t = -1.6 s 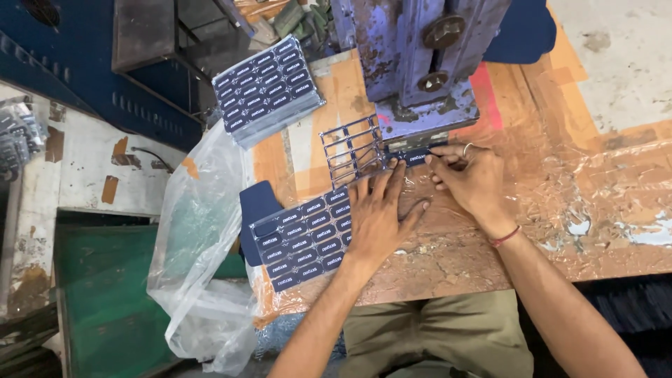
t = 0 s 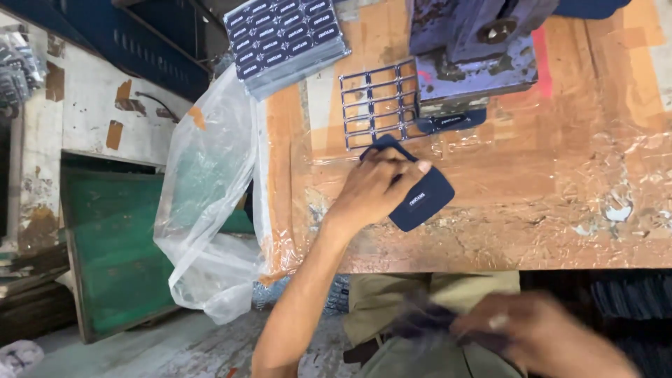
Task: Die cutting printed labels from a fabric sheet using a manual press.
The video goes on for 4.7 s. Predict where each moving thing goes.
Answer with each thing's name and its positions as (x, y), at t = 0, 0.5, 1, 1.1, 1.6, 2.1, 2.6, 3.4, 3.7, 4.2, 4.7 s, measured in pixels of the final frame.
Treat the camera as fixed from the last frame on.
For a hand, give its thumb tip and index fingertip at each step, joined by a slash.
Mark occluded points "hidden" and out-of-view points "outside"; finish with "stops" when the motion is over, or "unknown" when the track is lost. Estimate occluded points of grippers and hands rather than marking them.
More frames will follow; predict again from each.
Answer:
navy printed label sheet, nearly full: (436, 323) (507, 268) (628, 174) (669, 178) (669, 178) (669, 178) (669, 178) (506, 96) (506, 94) (519, 91) (498, 104)
used label sheet with empty grid: (380, 105) (380, 105) (361, 97) (372, 105) (288, 186) (293, 185) (293, 185) (293, 185) (293, 185) (293, 185) (303, 200)
navy fabric piece: (412, 187) (244, 196) hidden hidden hidden hidden hidden hidden hidden hidden hidden
navy fabric piece: (454, 120) (454, 120) (434, 117) (441, 120) (330, 169) (322, 164) (322, 164) (322, 164) (322, 164) (322, 164) (325, 184)
navy fabric piece: hidden hidden hidden hidden (615, 43) (459, 110) (457, 106) (422, 117) stops
left hand: (427, 171)/(420, 173) (315, 170)/(301, 148) (406, 137)/(399, 125) (403, 150)/(394, 148) (327, 221)/(307, 217) (443, 168)/(431, 121) (441, 163)/(428, 123) (440, 167)/(420, 121) (441, 168)/(426, 126) (441, 167)/(427, 123) (324, 174)/(302, 142)

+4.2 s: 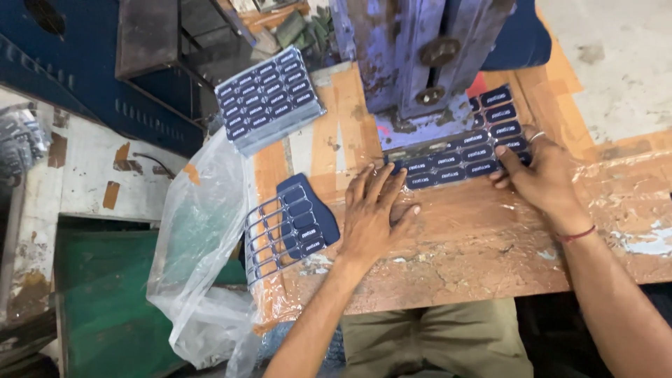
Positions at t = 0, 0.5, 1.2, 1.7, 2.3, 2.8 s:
navy printed label sheet, nearly full: (462, 147) (447, 158) (447, 158) (447, 158) (485, 150) (356, 230)
used label sheet with empty grid: (284, 232) (294, 246) (353, 288) (527, 223) (557, 196) (570, 210)
navy fabric piece: (309, 212) (314, 229) (373, 234) (329, 243) hidden hidden
navy fabric piece: (395, 166) (395, 166) (395, 166) (395, 166) (411, 164) (301, 210)
left hand: (416, 208)/(400, 171) (312, 220)/(291, 192) (376, 271)/(370, 217) (370, 274)/(368, 251) (427, 163)/(394, 138) (312, 249)/(305, 245)
right hand: (497, 148)/(497, 141) (525, 221)/(529, 211) (403, 334)/(402, 322) (580, 184)/(583, 192) (634, 169)/(635, 152) (618, 144)/(656, 120)

